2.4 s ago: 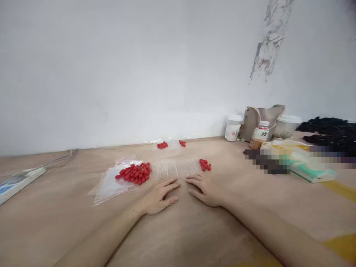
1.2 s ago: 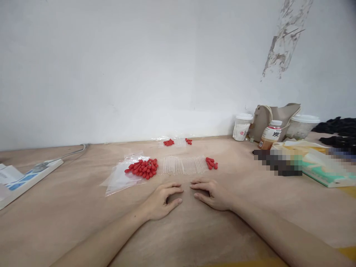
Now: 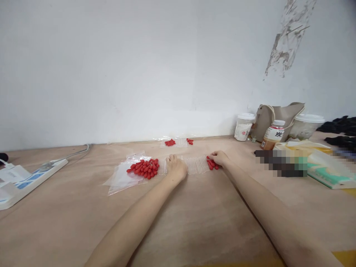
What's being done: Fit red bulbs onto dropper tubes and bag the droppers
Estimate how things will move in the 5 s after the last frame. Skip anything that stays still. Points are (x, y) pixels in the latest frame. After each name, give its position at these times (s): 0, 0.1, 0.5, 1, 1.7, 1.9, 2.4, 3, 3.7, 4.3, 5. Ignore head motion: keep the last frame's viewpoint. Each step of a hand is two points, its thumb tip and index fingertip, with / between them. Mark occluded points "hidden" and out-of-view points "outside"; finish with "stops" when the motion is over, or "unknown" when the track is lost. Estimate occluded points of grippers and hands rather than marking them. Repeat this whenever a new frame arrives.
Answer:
red rubber bulb: (209, 157) (209, 153) (194, 172) (190, 180) (189, 179) (189, 179) (188, 181) (189, 185) (191, 181) (193, 183) (205, 153)
clear glass dropper tube: hidden (181, 166) (172, 187) (172, 183) (175, 178) (176, 179) (176, 182) (178, 186) (180, 182) (181, 185) (195, 169)
left hand: (185, 164)/(182, 167) (183, 168)/(180, 169) (170, 188)/(167, 187) (177, 183)/(174, 185) (175, 182)/(178, 183) (175, 182)/(179, 182) (176, 184)/(181, 183) (178, 187)/(182, 186) (178, 184)/(182, 181) (177, 187)/(178, 188) (178, 187)/(180, 180)
right hand: (206, 156)/(208, 159) (208, 152)/(209, 154) (197, 173)/(191, 173) (194, 183)/(189, 178) (192, 181)/(186, 179) (191, 181)/(186, 182) (188, 185)/(185, 184) (188, 187)/(186, 189) (189, 184)/(188, 184) (189, 186)/(188, 187) (201, 155)/(201, 149)

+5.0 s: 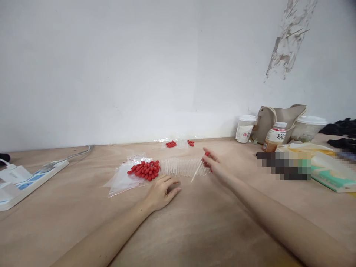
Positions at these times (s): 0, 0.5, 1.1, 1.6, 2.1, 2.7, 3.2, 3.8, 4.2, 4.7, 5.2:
clear glass dropper tube: (197, 171) (209, 165) stops
red rubber bulb: hidden hidden hidden (214, 160) (218, 154) (197, 182) (197, 183) (194, 182) (195, 185) (196, 185) (195, 188)
clear glass dropper tube: hidden hidden hidden hidden hidden hidden (182, 169) (182, 182) (184, 186) (185, 187) (185, 190)
left hand: (179, 189)/(181, 183) (179, 188)/(183, 188) (179, 188)/(182, 188) (177, 187)/(179, 188) (170, 177)/(171, 177) (179, 164)/(175, 163) (179, 165)/(177, 166) (179, 185)/(182, 183) (180, 187)/(183, 186) (182, 189)/(186, 187) (184, 190)/(187, 191)
right hand: (203, 157)/(202, 150) (206, 157)/(207, 156) (212, 159)/(213, 161) (214, 160)/(216, 163) (213, 157)/(210, 155) (199, 184)/(196, 184) (197, 183)/(195, 184) (196, 185)/(190, 184) (193, 188)/(190, 187) (193, 188)/(192, 189) (192, 191)/(191, 190)

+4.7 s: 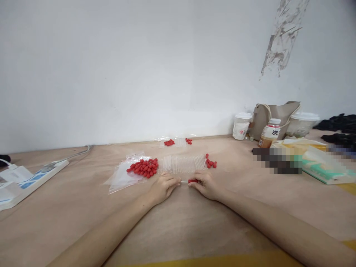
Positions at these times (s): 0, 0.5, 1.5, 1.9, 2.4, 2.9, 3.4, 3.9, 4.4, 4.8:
red rubber bulb: (192, 180) (192, 183) (205, 150) (207, 152) (204, 156) stops
clear glass dropper tube: (181, 182) (181, 184) (203, 163) (206, 164) stops
red rubber bulb: hidden hidden hidden hidden hidden (230, 156) (224, 151) (219, 152) (216, 153) (216, 154)
left hand: (179, 184)/(183, 183) (181, 185)/(184, 186) (182, 185)/(185, 186) (182, 185)/(185, 186) (182, 185)/(185, 187) (182, 184)/(185, 185) (181, 185)/(184, 184) (192, 163)/(190, 160) (202, 164)/(195, 154) (205, 168)/(196, 156)
right hand: (190, 184)/(189, 185) (189, 186)/(188, 185) (201, 154)/(202, 155) (203, 155)/(204, 155) (204, 151)/(206, 149) (228, 157)/(230, 160) (227, 152)/(223, 151) (216, 151)/(216, 149) (212, 154)/(211, 151) (212, 154)/(212, 151)

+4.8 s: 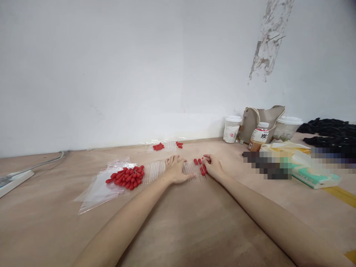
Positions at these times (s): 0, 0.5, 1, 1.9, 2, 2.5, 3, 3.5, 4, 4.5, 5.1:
red rubber bulb: (207, 159) (208, 158) (211, 157) (176, 191) (174, 192) (175, 194) (176, 197) (178, 200) (178, 202) (177, 192) (196, 155)
clear glass dropper tube: hidden (189, 178) (192, 189) (164, 190) (164, 191) (164, 192) (166, 197) (168, 200) (167, 201) (167, 197) (200, 170)
left hand: (196, 176)/(187, 162) (196, 188)/(193, 175) (192, 199)/(184, 195) (160, 192)/(165, 189) (161, 192)/(166, 190) (162, 194)/(168, 191) (162, 198)/(169, 195) (164, 200)/(169, 199) (166, 201)/(171, 201) (167, 200)/(172, 196) (164, 199)/(167, 198)
right hand: (204, 159)/(203, 156) (204, 160)/(204, 156) (207, 158)/(206, 153) (178, 190)/(173, 191) (177, 192)/(173, 193) (177, 194)/(174, 195) (177, 195)/(174, 197) (176, 200)/(177, 200) (174, 201)/(177, 201) (173, 195)/(172, 189) (196, 159)/(195, 157)

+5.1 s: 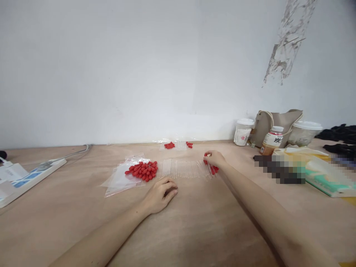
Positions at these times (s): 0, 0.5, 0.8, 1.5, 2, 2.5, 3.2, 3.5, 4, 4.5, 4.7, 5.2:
red rubber bulb: hidden (216, 168) (216, 168) (207, 159) (191, 187) (194, 184) (192, 184) (192, 186) (192, 189) (191, 190) (190, 186) (215, 147)
clear glass dropper tube: hidden hidden hidden hidden hidden (177, 172) (181, 185) (181, 187) (182, 189) (181, 191) (180, 188) (212, 162)
left hand: (176, 190)/(179, 190) (177, 191)/(180, 189) (176, 191)/(179, 189) (165, 175)/(164, 176) (172, 163)/(167, 162) (175, 161)/(171, 162) (174, 186)/(180, 184) (176, 189)/(181, 187) (177, 190)/(182, 189) (179, 191)/(183, 191) (179, 190)/(184, 190) (177, 190)/(179, 186)
right hand: (205, 159)/(205, 157) (213, 163)/(218, 166) (214, 165)/(218, 169) (205, 161)/(204, 162) (189, 189)/(188, 189) (191, 186)/(191, 186) (191, 186)/(187, 185) (191, 188)/(186, 187) (190, 191)/(187, 191) (187, 192)/(186, 192) (186, 189)/(185, 189) (210, 149)/(209, 147)

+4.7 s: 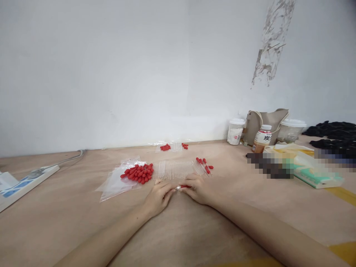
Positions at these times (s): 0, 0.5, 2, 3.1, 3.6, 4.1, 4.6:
red rubber bulb: (185, 186) (208, 147) (199, 160) stops
clear glass dropper tube: (175, 188) (206, 162) (203, 170) stops
red rubber bulb: (211, 168) (211, 168) (211, 166) (215, 161) (181, 180) (180, 184) (181, 188)
left hand: (175, 190)/(179, 190) (172, 191)/(175, 187) (175, 190)/(177, 189) (194, 166)/(191, 168) (164, 187)/(170, 185) (166, 188)/(171, 186) (166, 191)/(174, 188)
right hand: (181, 189)/(180, 189) (204, 149)/(203, 147) (214, 169)/(211, 169) (213, 163)/(213, 159) (184, 183)/(180, 183) (182, 188)/(177, 186) (181, 189)/(177, 190)

